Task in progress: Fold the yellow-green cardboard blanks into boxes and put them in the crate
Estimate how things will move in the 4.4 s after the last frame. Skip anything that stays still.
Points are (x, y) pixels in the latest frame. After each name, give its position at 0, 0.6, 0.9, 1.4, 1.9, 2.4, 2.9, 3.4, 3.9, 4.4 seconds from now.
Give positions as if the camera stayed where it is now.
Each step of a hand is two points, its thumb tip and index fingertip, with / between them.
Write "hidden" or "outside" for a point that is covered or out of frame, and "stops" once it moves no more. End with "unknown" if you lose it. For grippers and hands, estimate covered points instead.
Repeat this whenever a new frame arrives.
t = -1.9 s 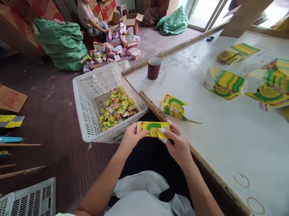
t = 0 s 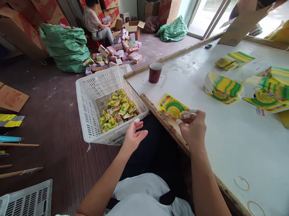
yellow-green cardboard box blank: (174, 108) (146, 129) (148, 129) (152, 131) (157, 133) (157, 132) (157, 133) (158, 135) (157, 134) (153, 137)
left hand: (147, 130)/(140, 121) (135, 125)/(142, 123) (140, 125)/(142, 123) (158, 144)/(151, 127) (162, 146)/(154, 124) (160, 143)/(152, 125) (160, 143)/(151, 128) (156, 146)/(153, 132) (149, 143)/(150, 128) (151, 148)/(151, 133)
right hand: (175, 121)/(184, 113) (145, 140)/(149, 131) (155, 137)/(153, 137) (162, 136)/(153, 135) (169, 126)/(166, 132) (166, 135)/(156, 129) (160, 136)/(157, 130) (157, 133)/(151, 128) (161, 133)/(163, 119) (160, 147)/(154, 139)

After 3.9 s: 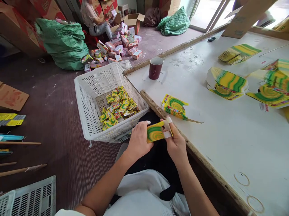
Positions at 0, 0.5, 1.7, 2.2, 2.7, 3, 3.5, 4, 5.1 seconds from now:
yellow-green cardboard box blank: (157, 131) (153, 134) (152, 130) (125, 102) hidden hidden hidden hidden hidden
yellow-green cardboard box blank: (175, 106) (175, 106) (175, 106) (176, 105) (175, 105) (175, 103) (132, 125) (150, 124) (162, 129)
left hand: (149, 141)/(150, 126) (151, 145)/(151, 130) (150, 128)/(143, 119) (127, 113)/(116, 107) (143, 125)/(135, 118) (146, 127)/(140, 119) (123, 118)/(135, 121) (134, 120)/(137, 114) (164, 145)/(154, 127)
right hand: (161, 130)/(163, 116) (161, 144)/(155, 136) (162, 137)/(161, 125) (175, 114)/(181, 106) (180, 114)/(184, 108) (176, 114)/(186, 108) (137, 141)/(141, 131) (162, 128)/(156, 129) (169, 122)/(166, 124)

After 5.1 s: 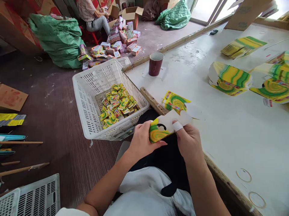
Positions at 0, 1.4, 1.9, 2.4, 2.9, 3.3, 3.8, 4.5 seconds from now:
yellow-green cardboard box blank: (163, 127) (150, 133) (152, 131) (153, 133) hidden hidden hidden hidden
yellow-green cardboard box blank: (176, 103) (176, 103) (176, 103) (176, 103) (174, 102) (170, 103) (144, 126) (151, 125)
left hand: (165, 143)/(155, 125) (158, 142)/(161, 133) (154, 139)/(151, 126) (154, 141)/(152, 127) (144, 121)/(132, 109) (152, 128)/(145, 115) (137, 123)/(140, 119) (159, 136)/(148, 123)
right hand: (170, 120)/(167, 122) (152, 137)/(148, 122) (155, 135)/(150, 127) (155, 139)/(152, 126) (183, 110)/(183, 104) (171, 116)/(181, 108) (145, 138)/(150, 129) (162, 133)/(156, 127)

